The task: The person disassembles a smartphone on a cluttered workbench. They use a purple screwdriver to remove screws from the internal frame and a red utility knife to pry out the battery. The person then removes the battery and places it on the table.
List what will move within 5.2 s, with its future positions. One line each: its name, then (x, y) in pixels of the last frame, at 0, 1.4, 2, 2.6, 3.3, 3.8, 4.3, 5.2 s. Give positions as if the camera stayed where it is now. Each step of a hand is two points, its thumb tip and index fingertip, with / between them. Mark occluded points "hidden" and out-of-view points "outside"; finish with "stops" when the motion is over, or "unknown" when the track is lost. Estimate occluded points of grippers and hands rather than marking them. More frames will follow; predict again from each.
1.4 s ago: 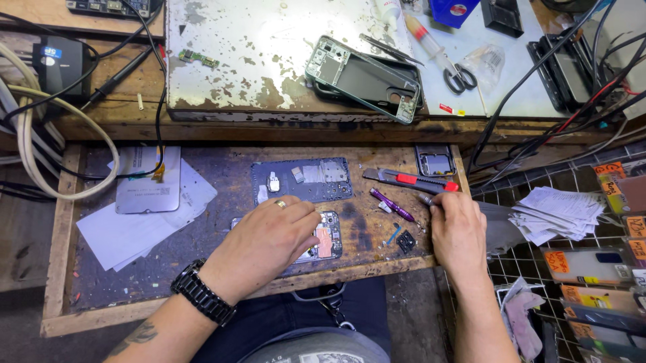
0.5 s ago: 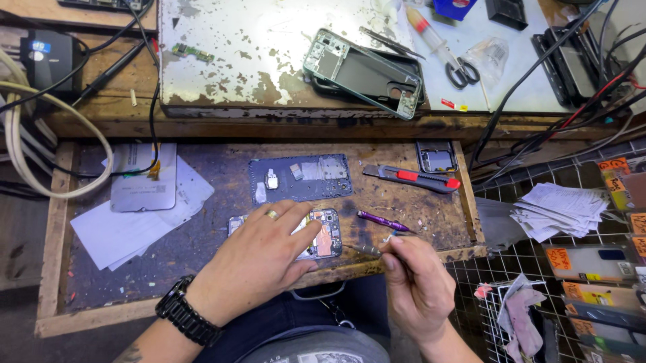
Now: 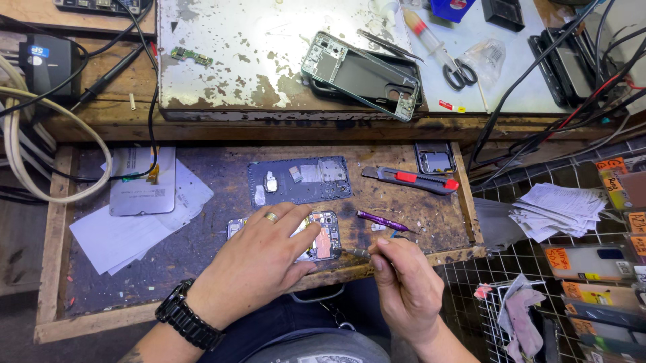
silver screwdriver: (367, 254) (359, 248) (364, 246) (379, 252) (413, 253) (407, 244) (398, 239) (425, 214)
left hand: (311, 270)/(317, 224) (311, 270)/(319, 226) (311, 270)/(318, 225) (313, 272)/(319, 220) (328, 257)/(325, 249) (294, 242)/(299, 228) (294, 280)/(310, 254) (284, 276)/(283, 232)
right hand: (373, 257)/(381, 240) (360, 253)/(362, 230) (361, 248)/(366, 218) (362, 256)/(385, 228) (381, 257)/(420, 230) (379, 251)/(411, 222) (375, 252)/(407, 223) (411, 224)/(407, 202)

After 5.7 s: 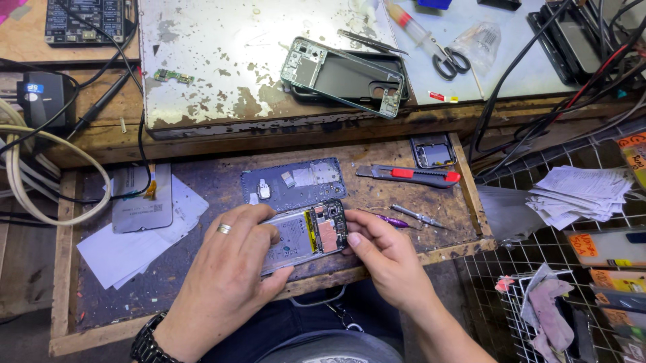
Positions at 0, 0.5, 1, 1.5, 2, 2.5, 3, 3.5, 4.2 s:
opened smartphone with battery: (291, 238) (289, 235) (291, 228) (290, 229) (290, 233) (289, 240) (286, 251) (288, 248) (291, 246)
phone motherboard with copper shield: (330, 227) (324, 219) (322, 210) (321, 211) (320, 213) (319, 217) (322, 238) stops
left hand: (285, 274)/(271, 236) (291, 272)/(282, 204) (293, 247)/(277, 203) (292, 250)/(273, 207) (292, 251)/(271, 212) (292, 255)/(273, 219) (293, 267)/(290, 221) (294, 261)/(297, 214) (296, 277)/(296, 212)
right hand: (354, 237)/(343, 214) (348, 220)/(335, 207) (343, 224)/(340, 213) (341, 225)/(340, 215) (345, 238)/(345, 226) (341, 241)/(339, 231) (338, 207)/(340, 203) (310, 196)/(311, 191) (361, 239)/(354, 230)

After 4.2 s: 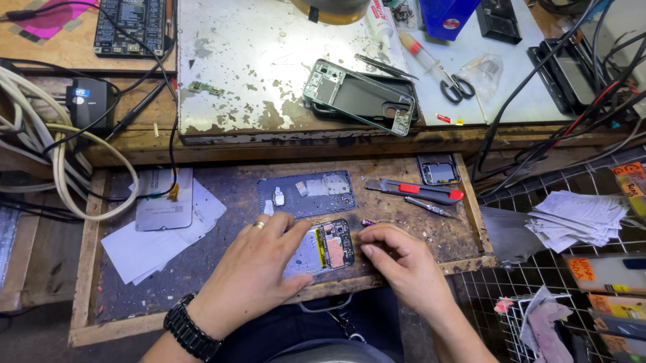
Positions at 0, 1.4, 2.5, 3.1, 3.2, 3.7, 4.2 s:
opened smartphone with battery: (302, 252) (324, 257) (309, 256) stops
purple screwdriver: (371, 224) hidden (389, 232) (407, 198) (396, 200) (395, 222) (398, 228)
phone motherboard with copper shield: (337, 245) (334, 216) (314, 213) (319, 215) stops
left hand: (307, 282)/(309, 220) (316, 256)/(320, 241) (296, 254)/(301, 236) (300, 257)/(306, 239) stops
right hand: (369, 249)/(362, 240) (358, 231)/(357, 214) (418, 236)/(415, 224) (406, 222)/(412, 206) (395, 221)/(394, 201) (375, 223)/(384, 214) (377, 228)/(389, 218)

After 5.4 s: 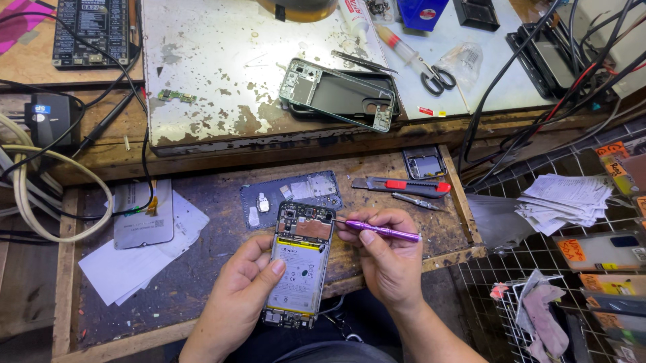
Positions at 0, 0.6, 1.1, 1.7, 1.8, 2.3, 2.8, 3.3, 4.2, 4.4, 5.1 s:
opened smartphone with battery: (299, 264) (299, 264) (299, 264) (301, 266) (300, 265) (301, 264) (304, 268) (308, 273) (301, 269) (300, 269) (292, 277)
purple screwdriver: (381, 230) (382, 247) (384, 251) (382, 233) (384, 236) (391, 242) (385, 221) (374, 193) (373, 196) (374, 199) (367, 212)
phone motherboard with copper shield: (307, 223) (307, 222) (307, 222) (310, 224) (310, 224) (309, 223) (316, 228) (324, 236) (314, 228) (313, 227) (294, 238)
left hand: (280, 260)/(292, 243) (282, 264)/(293, 244) (282, 264)/(292, 245) (281, 264)/(294, 243) (282, 264)/(294, 243) (284, 266)/(295, 244) (288, 268)/(300, 246) (291, 271)/(305, 252) (281, 262)/(294, 245) (280, 260)/(292, 245) (301, 254)/(300, 236)
right hand: (366, 233)/(372, 221) (363, 246)/(372, 235) (364, 248)/(373, 240) (375, 236)/(376, 225) (375, 239)/(375, 229) (371, 241)/(379, 231) (359, 223)/(364, 218) (358, 201)/(363, 199) (364, 198)/(364, 198) (365, 199)/(364, 201) (354, 214)/(352, 212)

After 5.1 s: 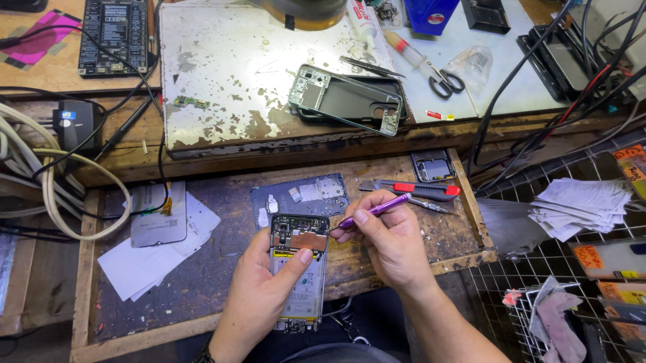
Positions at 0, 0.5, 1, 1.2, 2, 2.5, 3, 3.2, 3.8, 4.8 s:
purple screwdriver: (374, 211) (375, 213) (371, 216) (376, 214) (336, 249) (326, 240) (327, 245) (326, 247) (318, 237) (278, 238)
phone motherboard with copper shield: (302, 235) (301, 237) (301, 240) (301, 238) (300, 238) (299, 233) (300, 236) (299, 237) (297, 234) (292, 250)
right hand: (361, 213)/(359, 211) (363, 214)/(359, 211) (357, 219)/(357, 214) (364, 215)/(362, 211) (334, 258)/(321, 217) (326, 250)/(318, 208) (325, 256)/(320, 218) (320, 260)/(320, 221) (320, 261)/(306, 219) (291, 243)/(294, 233)

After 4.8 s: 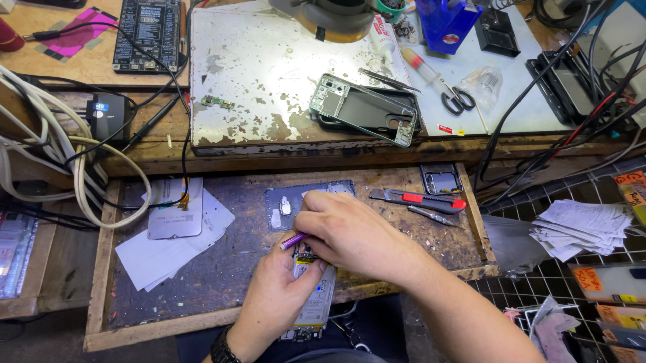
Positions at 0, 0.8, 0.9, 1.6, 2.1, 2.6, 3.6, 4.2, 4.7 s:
opened smartphone with battery: (311, 282) (314, 281) (313, 281) (314, 282) (312, 283) (315, 284) (312, 282) (297, 282) (290, 273)
purple screwdriver: (295, 240) (338, 243) (335, 243) (323, 255) (323, 261) (348, 254) (348, 269) (383, 217) (363, 212)
phone motherboard with copper shield: (306, 253) (321, 242) (322, 241) (317, 246) (317, 244) (326, 246) (325, 248) (364, 202) (355, 195)
left hand: (322, 262)/(313, 242) (323, 260)/(319, 238) (324, 261)/(320, 237) (322, 265)/(318, 236) (321, 266)/(318, 234) (327, 263)/(324, 241) (321, 263)/(320, 238) (308, 255)/(304, 237) (310, 250)/(308, 225)
right hand: (306, 246)/(310, 236) (337, 263)/(332, 228) (335, 261)/(334, 227) (327, 261)/(315, 234) (329, 269)/(314, 240) (350, 260)/(344, 226) (344, 270)/(344, 233) (378, 222)/(386, 198) (358, 216)/(369, 201)

